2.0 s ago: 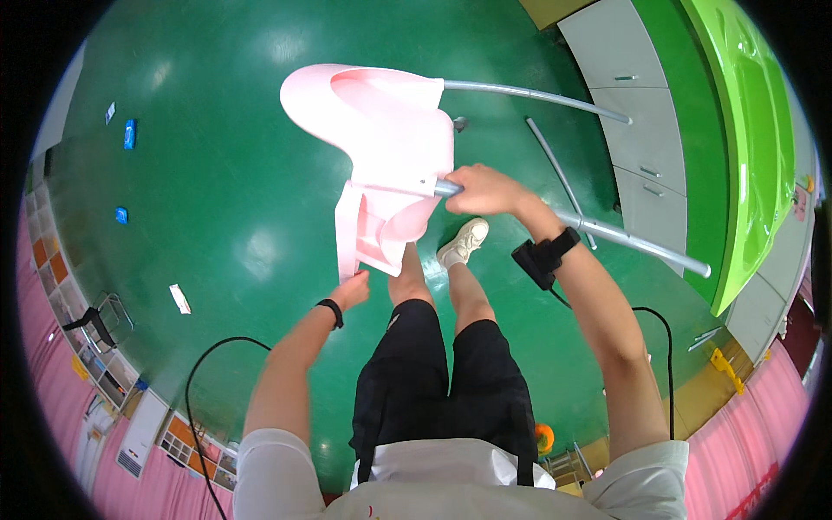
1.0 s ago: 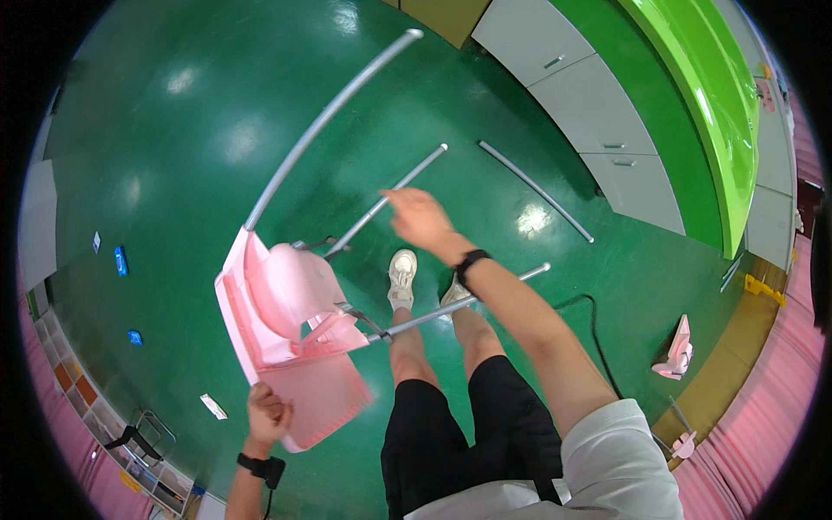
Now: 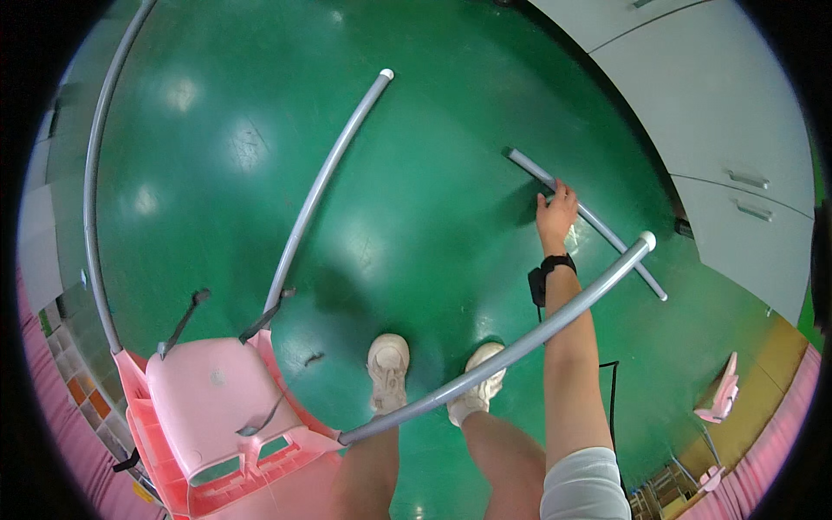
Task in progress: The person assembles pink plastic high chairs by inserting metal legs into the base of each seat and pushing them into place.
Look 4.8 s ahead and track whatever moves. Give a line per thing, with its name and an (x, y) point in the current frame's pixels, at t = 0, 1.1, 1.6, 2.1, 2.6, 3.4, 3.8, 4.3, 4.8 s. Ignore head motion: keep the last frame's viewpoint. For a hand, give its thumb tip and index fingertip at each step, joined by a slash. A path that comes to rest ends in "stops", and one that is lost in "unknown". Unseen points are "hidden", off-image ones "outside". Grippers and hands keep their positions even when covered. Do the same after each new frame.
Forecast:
gray metal chair leg: (591, 220) outside outside outside hidden hidden hidden hidden hidden
right hand: (539, 194)/(559, 179) outside unknown

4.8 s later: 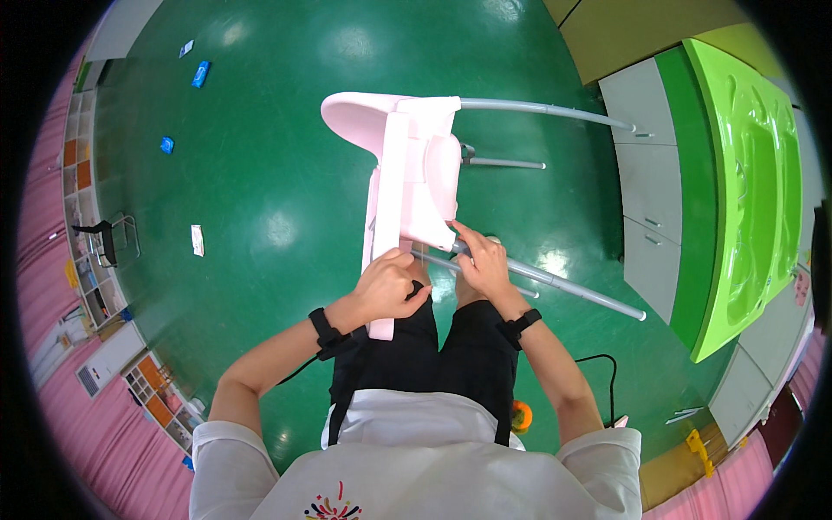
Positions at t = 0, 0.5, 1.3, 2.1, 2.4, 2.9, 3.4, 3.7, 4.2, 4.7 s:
pink plastic high chair: (413, 179) (410, 169) (400, 157) (431, 249) (471, 337) (486, 477) outside outside outside outside
left hand: (426, 293)/(402, 294) (427, 287)/(408, 289) (444, 321)/(433, 310) (343, 146)/(352, 151) (410, 197)/(428, 214) (536, 380)/(535, 374) (560, 509)/(562, 497) outside/(561, 516) outside outside/(601, 516)
right hand: (463, 254)/(456, 222) (463, 252)/(461, 225) (441, 184)/(489, 157) (524, 409)/(576, 334) (449, 510)/(524, 475) outside outside outside outside outside

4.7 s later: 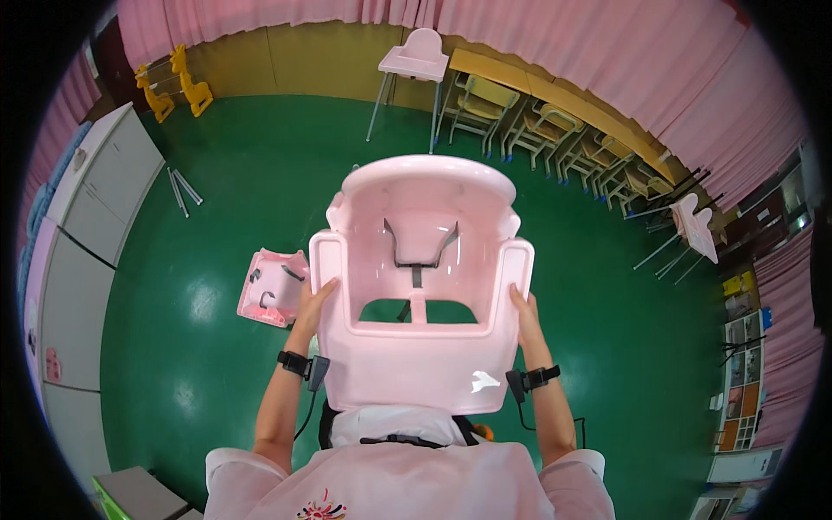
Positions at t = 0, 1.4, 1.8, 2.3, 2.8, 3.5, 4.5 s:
pink plastic high chair: (419, 286) (333, 131) (337, 114) (367, 115) (354, 115) (357, 129) (361, 176)
left hand: (337, 280)/(341, 276) (271, 106)/(277, 115) (290, 79)/(295, 86) (331, 76)/(335, 85) (319, 76)/(323, 83) (327, 89)/(327, 99) (319, 72)/(321, 83)
right hand: (518, 279)/(511, 279) (392, 79)/(389, 89) (390, 69)/(389, 83) (408, 89)/(403, 97) (392, 89)/(392, 98) (399, 94)/(400, 105) (424, 69)/(426, 74)

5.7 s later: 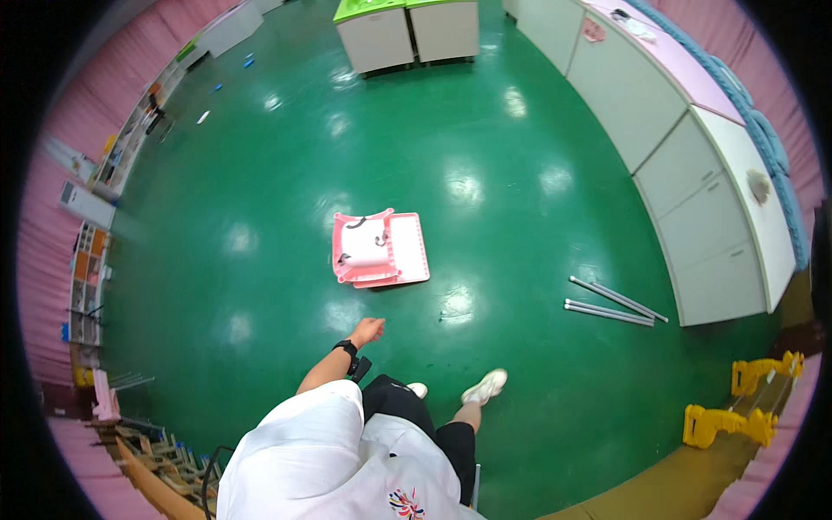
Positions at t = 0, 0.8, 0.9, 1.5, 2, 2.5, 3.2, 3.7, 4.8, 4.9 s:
pink high chair seat with tray: (377, 248) (377, 248) (377, 248) (377, 248) (374, 248) (387, 208) (624, 180) (633, 137) (581, 169) (579, 172)
left hand: (384, 317)/(383, 326) (344, 319)/(353, 327) (342, 325)/(351, 331) (345, 387)/(356, 390) (351, 387)/(360, 391) (336, 304)/(344, 306) (555, 169)/(542, 158) (576, 140)/(570, 128) (606, 166)/(601, 144) (606, 169)/(600, 147)
right hand: outside/(515, 519) (514, 289)/(510, 292) (487, 284)/(485, 288) (422, 251)/(430, 258) (415, 245)/(414, 256) (429, 224)/(434, 244) (606, 208)/(616, 224) (622, 157)/(628, 175) (659, 301)/(659, 301) (659, 303)/(659, 304)

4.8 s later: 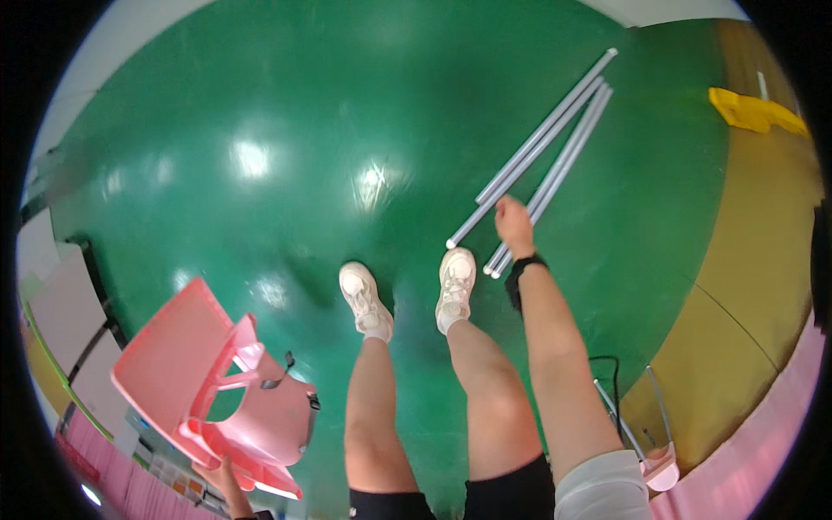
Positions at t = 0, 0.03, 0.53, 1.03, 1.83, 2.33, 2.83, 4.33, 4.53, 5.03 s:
pink high chair seat with tray: (218, 394) (223, 385) (228, 390) (231, 388) (181, 426) hidden hidden hidden hidden hidden
gray metal chair leg: (546, 125) (546, 125) (546, 125) (555, 137) (565, 253) outside outside outside outside outside
left hand: (220, 459)/(192, 458) (223, 454)/(194, 451) (231, 442)/(200, 439) (231, 442)/(198, 434) (179, 501)/(147, 490) unknown
right hand: (496, 210)/(496, 208) (500, 203)/(501, 197) (505, 171)/(495, 163) (507, 167)/(497, 158) (431, 361)/(318, 302) unknown

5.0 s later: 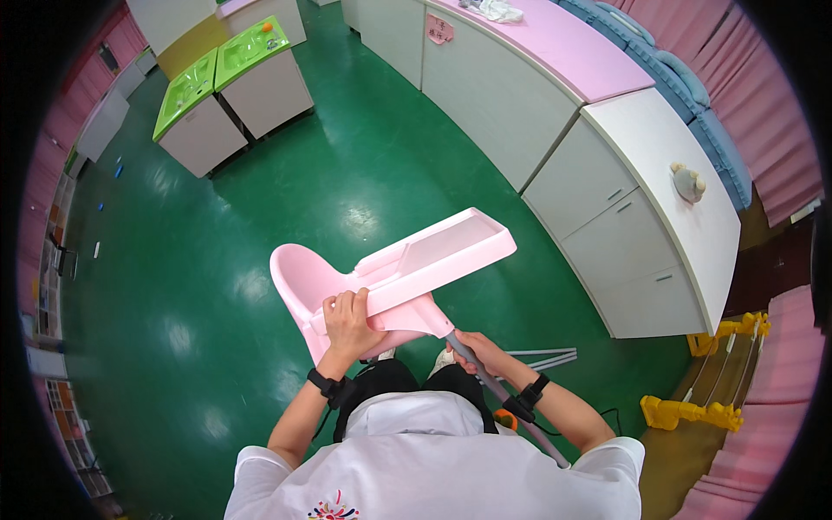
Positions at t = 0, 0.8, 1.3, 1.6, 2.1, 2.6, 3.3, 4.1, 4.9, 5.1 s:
pink high chair seat with tray: (386, 292) (402, 288) (401, 287) (400, 287) (404, 283) (417, 287) (424, 277) (469, 241) (490, 250) (510, 254)
gray metal chair leg: (504, 396) (512, 390) (512, 390) (512, 390) (515, 386) (525, 389) (528, 377) (562, 308) (527, 229) (542, 220)
left hand: (379, 318)/(366, 292) (393, 311)/(383, 284) (395, 312)/(383, 282) (395, 312)/(382, 280) (398, 306)/(387, 277) (410, 310)/(401, 279) (418, 298)/(408, 267) (461, 246)/(453, 220) (490, 255)/(478, 243) (509, 263)/(498, 254)
right hand: (458, 330)/(452, 351) (467, 327)/(455, 345) (467, 325)/(455, 339) (467, 325)/(455, 338) (471, 321)/(457, 334) (482, 324)/(470, 335) (488, 308)/(472, 309) (576, 327)/(576, 323) (557, 340)/(556, 341) (566, 331)/(568, 338)

